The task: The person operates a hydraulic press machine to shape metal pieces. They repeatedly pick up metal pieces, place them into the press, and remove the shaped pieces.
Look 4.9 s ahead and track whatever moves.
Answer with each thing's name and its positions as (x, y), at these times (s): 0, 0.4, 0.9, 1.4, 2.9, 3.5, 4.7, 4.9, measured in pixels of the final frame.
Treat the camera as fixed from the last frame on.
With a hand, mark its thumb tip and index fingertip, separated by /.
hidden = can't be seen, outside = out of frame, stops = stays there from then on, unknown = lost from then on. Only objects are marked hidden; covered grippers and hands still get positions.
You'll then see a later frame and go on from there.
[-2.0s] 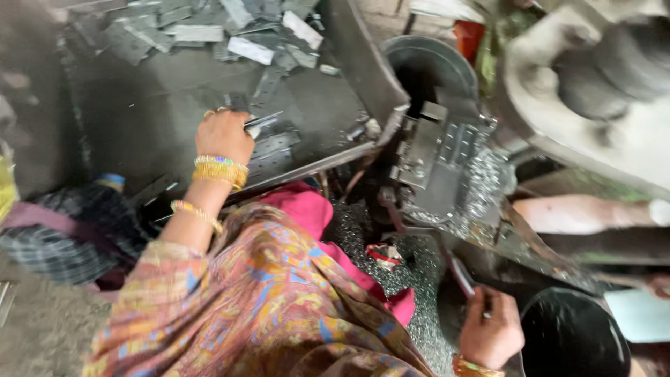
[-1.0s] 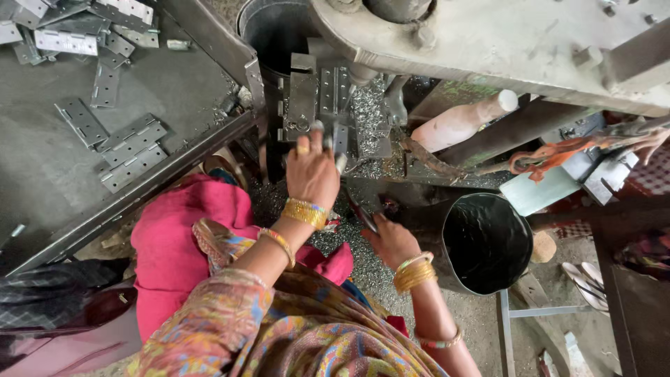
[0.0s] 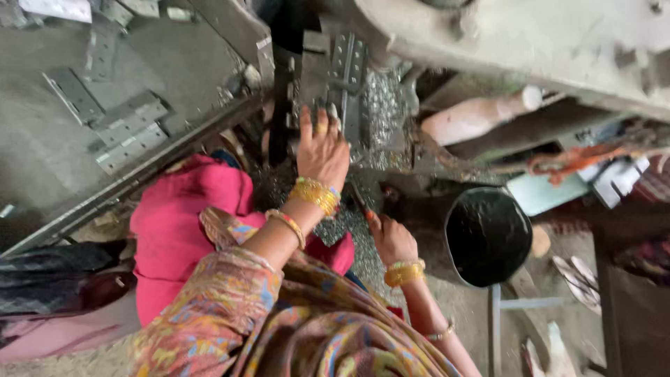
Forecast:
small stack of steel hinges: (349, 113) (351, 123) (344, 111) (340, 86) (342, 117) (347, 126) (338, 100) (340, 91)
left hand: (340, 150)/(333, 143) (339, 144)/(333, 127) (333, 132)/(328, 129) (328, 121)/(328, 116) (349, 144)/(334, 140) (341, 150)/(332, 149) (327, 129)/(327, 108) (330, 135)/(327, 128)
right hand: (374, 222)/(382, 228) (374, 221)/(377, 240) (373, 220)/(377, 226) (376, 219)/(377, 218) (372, 201)/(386, 194) (372, 223)/(377, 236) (365, 226)/(373, 245) (378, 224)/(382, 218)

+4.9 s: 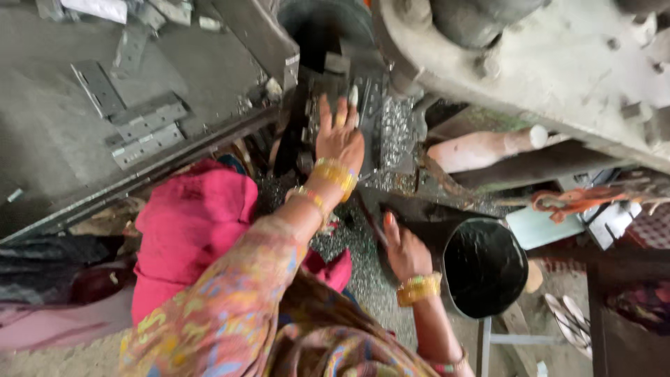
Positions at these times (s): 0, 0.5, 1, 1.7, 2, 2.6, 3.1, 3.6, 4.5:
small stack of steel hinges: (365, 103) (368, 96) (368, 96) (368, 96) (368, 96) (368, 96) (368, 96) (377, 64) hidden
small stack of steel hinges: (147, 118) (147, 118) (163, 117) (351, 136) (366, 151) (371, 140) (366, 139) (373, 114) (372, 98)
left hand: (352, 144)/(349, 137) (274, 135)/(275, 128) (172, 129)/(154, 122) (344, 144)/(350, 118) (370, 182)/(356, 166) (362, 170)/(358, 154) (361, 154)/(356, 141) (357, 147)/(357, 141) (359, 126)/(359, 117)
right hand: (387, 236)/(390, 231) (379, 239)/(379, 251) (373, 239)/(375, 249) (377, 232)/(383, 235) (385, 220)/(397, 221) (383, 236)/(390, 252) (383, 237)/(382, 260) (387, 222)/(391, 241) (383, 233)/(376, 251)

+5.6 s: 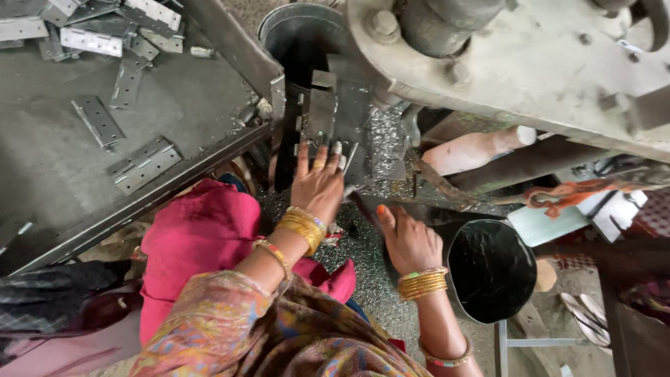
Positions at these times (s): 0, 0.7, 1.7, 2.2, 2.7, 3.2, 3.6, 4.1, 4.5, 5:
metal lever handle: (366, 210) (371, 224) (368, 217) (357, 229) (360, 225) (358, 224) (357, 221) (356, 219) (356, 222) (361, 231)
small stack of steel hinges: (348, 160) (349, 137) (348, 140) (343, 143) (345, 132) (343, 131) (344, 128) (343, 123) (345, 122) (345, 110)
left hand: (351, 181)/(342, 158) (349, 167)/(337, 159) (343, 168)/(332, 164) (346, 173)/(336, 165) (341, 157)/(337, 149) (336, 162)/(334, 153) (337, 156)/(332, 156) (335, 155)/(332, 153) (338, 151)/(334, 146) (334, 144)/(335, 134)
right hand: (381, 209)/(392, 211) (386, 227)/(398, 242) (379, 220)/(389, 236) (369, 245)/(368, 249) (373, 240)/(384, 247) (371, 235)/(379, 246) (368, 237)/(376, 240) (370, 233)/(380, 244) (369, 236)/(372, 250) (378, 234)/(383, 250)

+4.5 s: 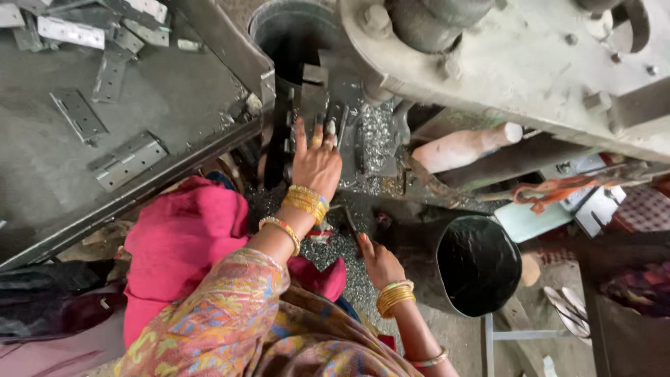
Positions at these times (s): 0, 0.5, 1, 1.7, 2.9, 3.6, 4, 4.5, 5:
metal lever handle: (352, 226) (357, 235) (351, 244) (362, 221) (363, 231) (355, 231) (352, 234) (352, 230) (372, 218)
small stack of steel hinges: (341, 128) (341, 116) (337, 109) (337, 109) (337, 109) (344, 82) hidden hidden hidden
steel hinge: (79, 115) (79, 115) (79, 115) (64, 113) (348, 144) (340, 125) (340, 118) (343, 113) (342, 130)
left hand: (334, 156)/(329, 151) (330, 149)/(331, 139) (305, 144)/(312, 120) (71, 116)/(65, 114) (349, 163)/(338, 156) (333, 157)/(331, 150) (331, 152)/(332, 133) (334, 149)/(330, 131) (372, 160)/(368, 156)
right hand: (365, 240)/(368, 254) (373, 239)/(378, 254) (349, 255)/(364, 255) (378, 222)/(395, 221) (361, 250)/(378, 250) (360, 245)/(374, 248) (355, 255)/(367, 259) (360, 244)/(377, 236) (378, 212)/(397, 207)

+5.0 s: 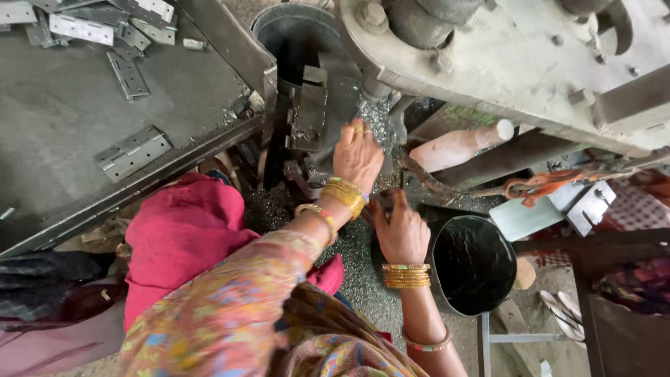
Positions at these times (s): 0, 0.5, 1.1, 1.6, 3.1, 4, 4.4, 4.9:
metal lever handle: (368, 209) (357, 207) (350, 232) (348, 230) (368, 208) (356, 204) (353, 226) (361, 215)
steel hinge: (340, 125) (339, 141) (339, 122) (335, 112) (341, 99) (341, 99) (341, 99) (342, 80)
steel hinge: (134, 154) (134, 154) (134, 154) (134, 154) (148, 142) (343, 143) (339, 138) (341, 125)
left hand: (368, 155)/(364, 151) (341, 161)/(329, 150) (334, 148)/(331, 137) (327, 145)/(328, 135) (150, 158)/(131, 117) (333, 160)/(327, 153) (333, 156)/(328, 149) (334, 151)/(330, 137)
right hand: (374, 203)/(392, 199) (360, 223)/(380, 219) (346, 240)/(361, 245) (348, 240)/(356, 250) (388, 183)/(390, 185) (372, 202)/(381, 207) (370, 227)/(377, 247) (376, 228)/(380, 219)

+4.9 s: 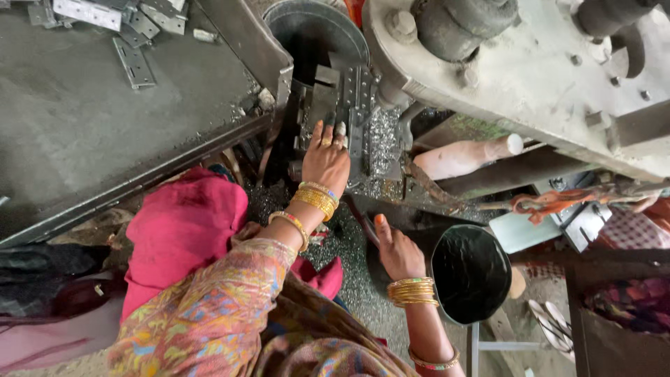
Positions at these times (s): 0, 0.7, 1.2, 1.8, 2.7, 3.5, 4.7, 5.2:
metal lever handle: (364, 223) (355, 226) (348, 235) (384, 221) (372, 222) (347, 232) (341, 235) (369, 232)
steel hinge: (354, 134) (358, 115) (353, 114) (354, 127) (357, 149) (343, 143) (343, 114) (330, 119)
steel hinge: (134, 63) (134, 63) (134, 63) (134, 63) (134, 63) (134, 63) (134, 63) (100, 71)
left hand: (344, 158)/(341, 144) (341, 144)/(339, 134) (345, 137)/(344, 121) (375, 155)/(370, 155) (344, 156)/(346, 145) (333, 171)/(329, 165) (339, 144)/(334, 132) (124, 76)/(110, 69)
right hand: (379, 237)/(383, 228) (365, 238)/(368, 245) (358, 246)/(360, 260) (418, 185)/(414, 187) (392, 202)/(400, 212) (363, 245)/(365, 260) (348, 247)/(357, 261) (401, 222)/(419, 204)

